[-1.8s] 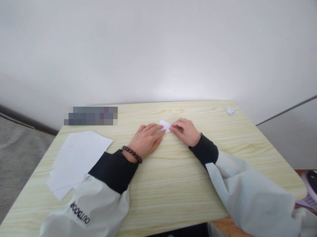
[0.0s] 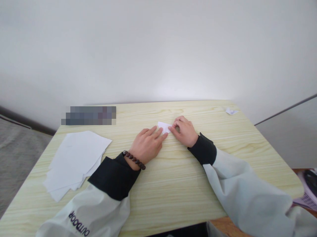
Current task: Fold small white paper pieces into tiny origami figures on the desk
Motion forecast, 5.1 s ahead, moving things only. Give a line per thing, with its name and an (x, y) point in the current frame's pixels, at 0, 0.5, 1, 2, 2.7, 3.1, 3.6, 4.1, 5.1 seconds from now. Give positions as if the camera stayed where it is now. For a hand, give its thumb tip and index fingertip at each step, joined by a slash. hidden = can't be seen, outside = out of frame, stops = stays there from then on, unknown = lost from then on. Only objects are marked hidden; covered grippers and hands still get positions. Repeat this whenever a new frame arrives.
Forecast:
right hand: (170, 127)/(173, 130) (169, 127)/(173, 130) (169, 127)/(173, 129) (174, 128)/(174, 124) (176, 129)/(173, 122) (169, 131)/(172, 124) stops

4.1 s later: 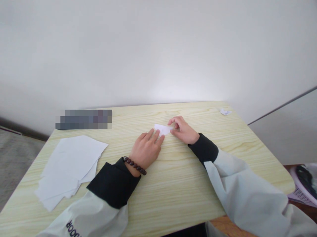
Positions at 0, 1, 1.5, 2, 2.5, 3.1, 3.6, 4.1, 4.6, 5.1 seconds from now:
left hand: (159, 143)/(165, 137) (157, 144)/(164, 137) (157, 144)/(165, 138) (157, 144)/(165, 141) (156, 138)/(161, 136) (156, 137)/(156, 129) (156, 137)/(157, 133) (156, 137)/(157, 132) (155, 138)/(160, 135) (156, 138)/(161, 136)
right hand: (173, 131)/(169, 125) (164, 134)/(167, 125) (168, 131)/(167, 125) (170, 131)/(167, 124) (165, 134)/(163, 127) (165, 134)/(162, 128) (165, 134)/(162, 128) (166, 134)/(162, 129) (166, 134)/(162, 130) (165, 134)/(162, 133)

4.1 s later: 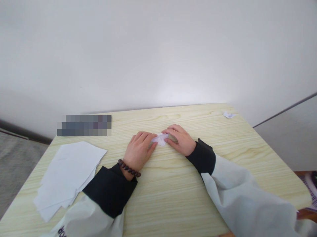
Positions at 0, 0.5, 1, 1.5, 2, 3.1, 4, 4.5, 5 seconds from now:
small folded white paper: (160, 139) (161, 140) (161, 138) (161, 138) (160, 139) (161, 140) (162, 144) stops
left hand: (156, 142)/(157, 137) (155, 143)/(160, 140) (155, 144)/(161, 142) (155, 146)/(161, 142) (155, 144)/(157, 141) (156, 143)/(156, 138) (158, 144)/(159, 139) (160, 144)/(160, 145) (158, 144)/(160, 144)
right hand: (166, 139)/(162, 134) (166, 140)/(162, 135) (165, 140)/(162, 138) (168, 138)/(166, 139) (168, 138)/(167, 138) (165, 141)/(164, 132) (165, 141)/(165, 140) (164, 144)/(164, 143) (165, 143)/(164, 144)

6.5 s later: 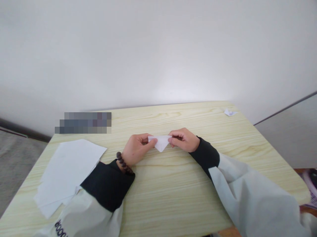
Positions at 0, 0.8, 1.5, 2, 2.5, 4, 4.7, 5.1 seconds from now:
small folded white paper: (160, 142) (160, 141) (162, 143) (160, 142) (160, 139) (161, 139) (160, 135) (161, 135)
left hand: (159, 140)/(158, 143) (159, 139)/(159, 141) (155, 144)/(161, 148) (157, 141)/(159, 148) (153, 138)/(157, 146) (158, 140)/(160, 137) (156, 140)/(159, 140) (155, 138)/(158, 136)
right hand: (168, 141)/(171, 146) (167, 142)/(170, 147) (168, 138)/(174, 147) (167, 141)/(171, 148) (173, 142)/(168, 145) (167, 137)/(168, 142) (168, 139)/(166, 139) (167, 136)/(167, 138)

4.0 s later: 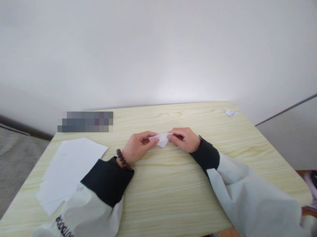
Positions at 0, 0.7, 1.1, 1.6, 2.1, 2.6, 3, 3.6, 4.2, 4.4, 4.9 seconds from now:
right hand: (168, 137)/(169, 142) (168, 138)/(167, 138) (167, 135)/(167, 138) (168, 136)/(162, 135) (166, 135)/(161, 134) (166, 136)/(162, 135) (166, 135)/(163, 134) (172, 136)/(168, 141) (164, 139)/(163, 138) stops

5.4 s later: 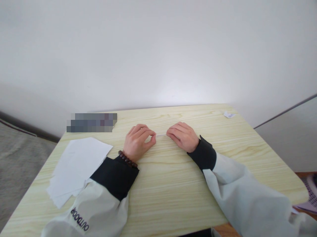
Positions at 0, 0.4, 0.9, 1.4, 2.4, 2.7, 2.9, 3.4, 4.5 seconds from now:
left hand: (154, 134)/(155, 136) (158, 137)/(160, 136) (160, 137)/(161, 136) (158, 136)/(162, 132) (162, 139)/(163, 139) (162, 138)/(163, 139) (161, 137)/(159, 138) (160, 136)/(160, 132) (158, 135)/(160, 132)
right hand: (168, 135)/(167, 135) (166, 136)/(165, 136) (167, 136)/(168, 136) (169, 134)/(167, 135) (164, 140)/(165, 140) (165, 139)/(164, 141) (167, 136)/(166, 139) (166, 135)/(166, 137) (168, 134)/(164, 133)

